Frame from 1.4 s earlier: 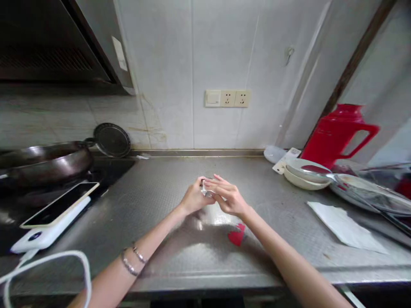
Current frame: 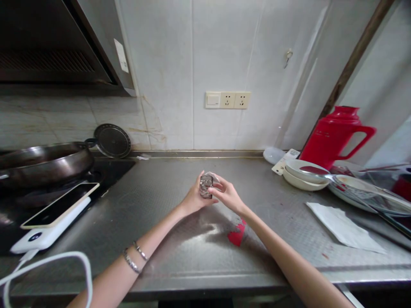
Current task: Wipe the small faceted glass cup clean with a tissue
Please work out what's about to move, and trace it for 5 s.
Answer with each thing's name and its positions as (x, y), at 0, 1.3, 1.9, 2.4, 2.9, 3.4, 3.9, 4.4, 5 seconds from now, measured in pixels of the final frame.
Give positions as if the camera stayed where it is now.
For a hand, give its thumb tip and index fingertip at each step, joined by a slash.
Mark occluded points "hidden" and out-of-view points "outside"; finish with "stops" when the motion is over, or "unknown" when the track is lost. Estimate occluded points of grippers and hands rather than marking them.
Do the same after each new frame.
small folded white tissue: (211, 175) (214, 176) (209, 181) (214, 176) (203, 186) (218, 171) (210, 184) (209, 177) (212, 188)
left hand: (217, 202)/(204, 170) (211, 204)/(208, 177) (217, 203)/(207, 176) (216, 203)/(210, 180) (213, 197)/(209, 182) (219, 198)/(210, 183) (219, 194)/(214, 184) (223, 198)/(215, 181) (219, 194)/(213, 187)
right hand: (208, 187)/(206, 174) (218, 176)/(215, 185) (215, 185)/(205, 180) (217, 179)/(210, 180) (209, 194)/(200, 190) (222, 177)/(215, 173) (215, 187)/(205, 184) (214, 184)/(206, 178) (219, 189)/(208, 186)

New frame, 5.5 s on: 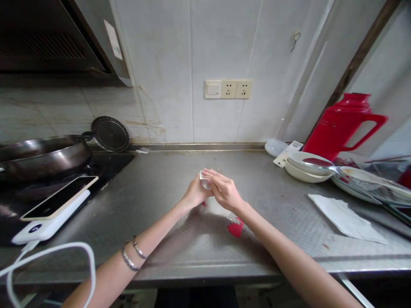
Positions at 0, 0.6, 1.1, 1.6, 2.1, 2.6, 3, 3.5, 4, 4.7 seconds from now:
small faceted glass cup: (206, 176) (208, 178) (208, 176) (210, 179) (209, 180) (209, 181) (206, 178) (210, 183) stops
small folded white tissue: (203, 175) (218, 162) (210, 164) (212, 166) (218, 165) (212, 167) (218, 166) (206, 173) (215, 177) (208, 174)
right hand: (210, 182)/(199, 177) (223, 165)/(216, 170) (207, 182)/(206, 169) (214, 169)/(207, 174) (219, 167)/(218, 176) (216, 172)/(208, 168) (224, 166)/(217, 173) (214, 177)/(203, 174) (219, 175)/(213, 183) (215, 177)/(203, 172)

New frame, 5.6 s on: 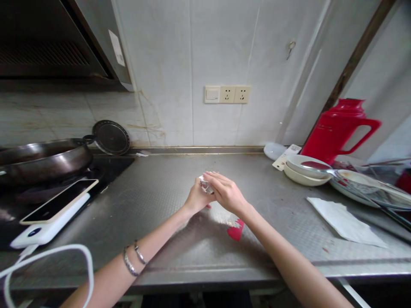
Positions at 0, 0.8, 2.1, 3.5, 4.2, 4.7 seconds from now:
small folded white tissue: (202, 179) (219, 165) (210, 167) (215, 169) (216, 177) (215, 169)
left hand: (221, 196)/(212, 180) (219, 191)/(210, 180) (216, 185)/(218, 180) (220, 204)/(212, 175) stops
right hand: (213, 183)/(202, 178) (226, 172)/(218, 167) (215, 187)/(208, 169) (220, 172)/(215, 174) (220, 177)/(212, 180) (221, 170)/(216, 176)

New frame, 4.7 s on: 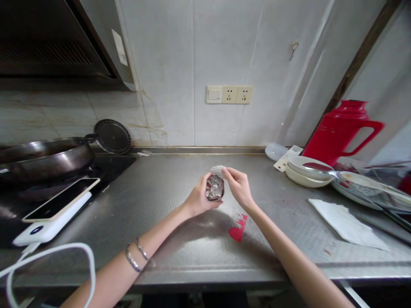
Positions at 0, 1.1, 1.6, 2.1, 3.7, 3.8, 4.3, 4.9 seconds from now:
small faceted glass cup: (215, 187) (206, 180) (202, 181) (208, 182) hidden (203, 178) stops
small folded white tissue: (217, 169) (204, 167) (198, 181) (211, 167) (201, 182) (207, 176) (207, 168) (206, 168)
left hand: (221, 204)/(213, 173) (215, 191)/(205, 171) (213, 190)/(208, 174) (219, 194)/(206, 174) unknown
right hand: (223, 170)/(218, 177) (209, 167)/(203, 170) (203, 186)/(197, 189) (217, 166)/(213, 170) (207, 186)/(199, 186) (212, 177)/(206, 178) (215, 169)/(206, 171) (203, 193)/(204, 168)

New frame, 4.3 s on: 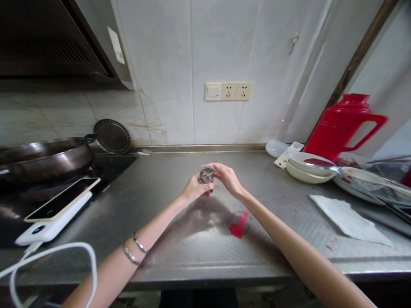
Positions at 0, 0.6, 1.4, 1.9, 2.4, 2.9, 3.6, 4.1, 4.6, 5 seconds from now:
left hand: (219, 185)/(213, 180) (214, 175)/(212, 174) (216, 192)/(206, 169) (216, 193)/(207, 168) unknown
right hand: (215, 167)/(206, 169) (204, 190)/(204, 165) (213, 168)/(207, 169) (213, 169)/(209, 169) (214, 172)/(208, 172) (214, 172)/(206, 173) (213, 173)/(205, 174) (212, 172)/(205, 172) (218, 167)/(212, 168) (211, 178)/(199, 174)

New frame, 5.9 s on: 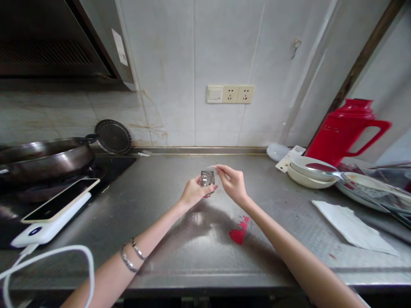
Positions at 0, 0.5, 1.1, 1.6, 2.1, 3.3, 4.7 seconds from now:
small folded white tissue: (213, 167) (211, 172) (207, 166) (210, 165) (209, 168) (205, 176) (202, 175)
left hand: (218, 185)/(211, 183) (216, 183)/(212, 179) (215, 180)/(211, 180) (212, 181)/(204, 167) (215, 194)/(203, 167) unknown
right hand: (218, 170)/(212, 169) (217, 174)/(212, 175) (211, 185)/(206, 168) (205, 185)/(208, 165) (211, 172)/(207, 170) (213, 180)/(204, 180) (213, 181)/(202, 177)

